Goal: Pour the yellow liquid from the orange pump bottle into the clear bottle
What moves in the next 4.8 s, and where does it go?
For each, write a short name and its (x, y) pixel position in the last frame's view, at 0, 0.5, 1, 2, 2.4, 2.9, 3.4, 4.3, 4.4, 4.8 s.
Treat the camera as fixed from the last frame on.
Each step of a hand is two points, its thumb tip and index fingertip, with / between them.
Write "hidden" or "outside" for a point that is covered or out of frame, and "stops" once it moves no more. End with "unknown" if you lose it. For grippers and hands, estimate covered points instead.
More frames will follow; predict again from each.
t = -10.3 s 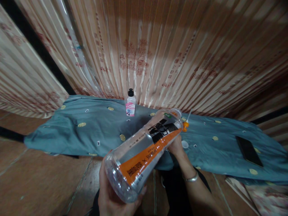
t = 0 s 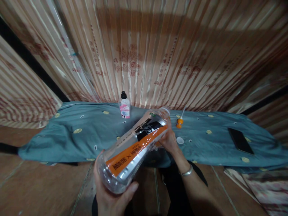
large clear bottle with orange and black label: (134, 148) (133, 140) (132, 138) (131, 133) (130, 131) (125, 130) (125, 131) (127, 129) stops
left hand: (135, 174)/(104, 153) (124, 167)/(105, 145) unknown

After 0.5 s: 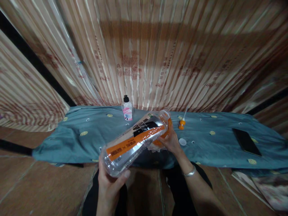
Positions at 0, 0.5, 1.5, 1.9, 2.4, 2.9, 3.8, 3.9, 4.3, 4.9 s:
large clear bottle with orange and black label: (135, 142) (135, 139) (134, 135) (132, 133) (128, 132) (127, 132) (130, 131) (130, 131) (129, 131) (127, 132)

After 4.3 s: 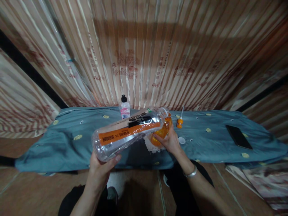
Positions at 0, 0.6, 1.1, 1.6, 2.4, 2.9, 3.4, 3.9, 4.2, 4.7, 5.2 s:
large clear bottle with orange and black label: (130, 132) (128, 133) (128, 136) stops
left hand: (122, 151)/(110, 135) (120, 151)/(107, 136) (121, 156)/(113, 142) (124, 151)/(113, 142) (124, 154)/(112, 145) stops

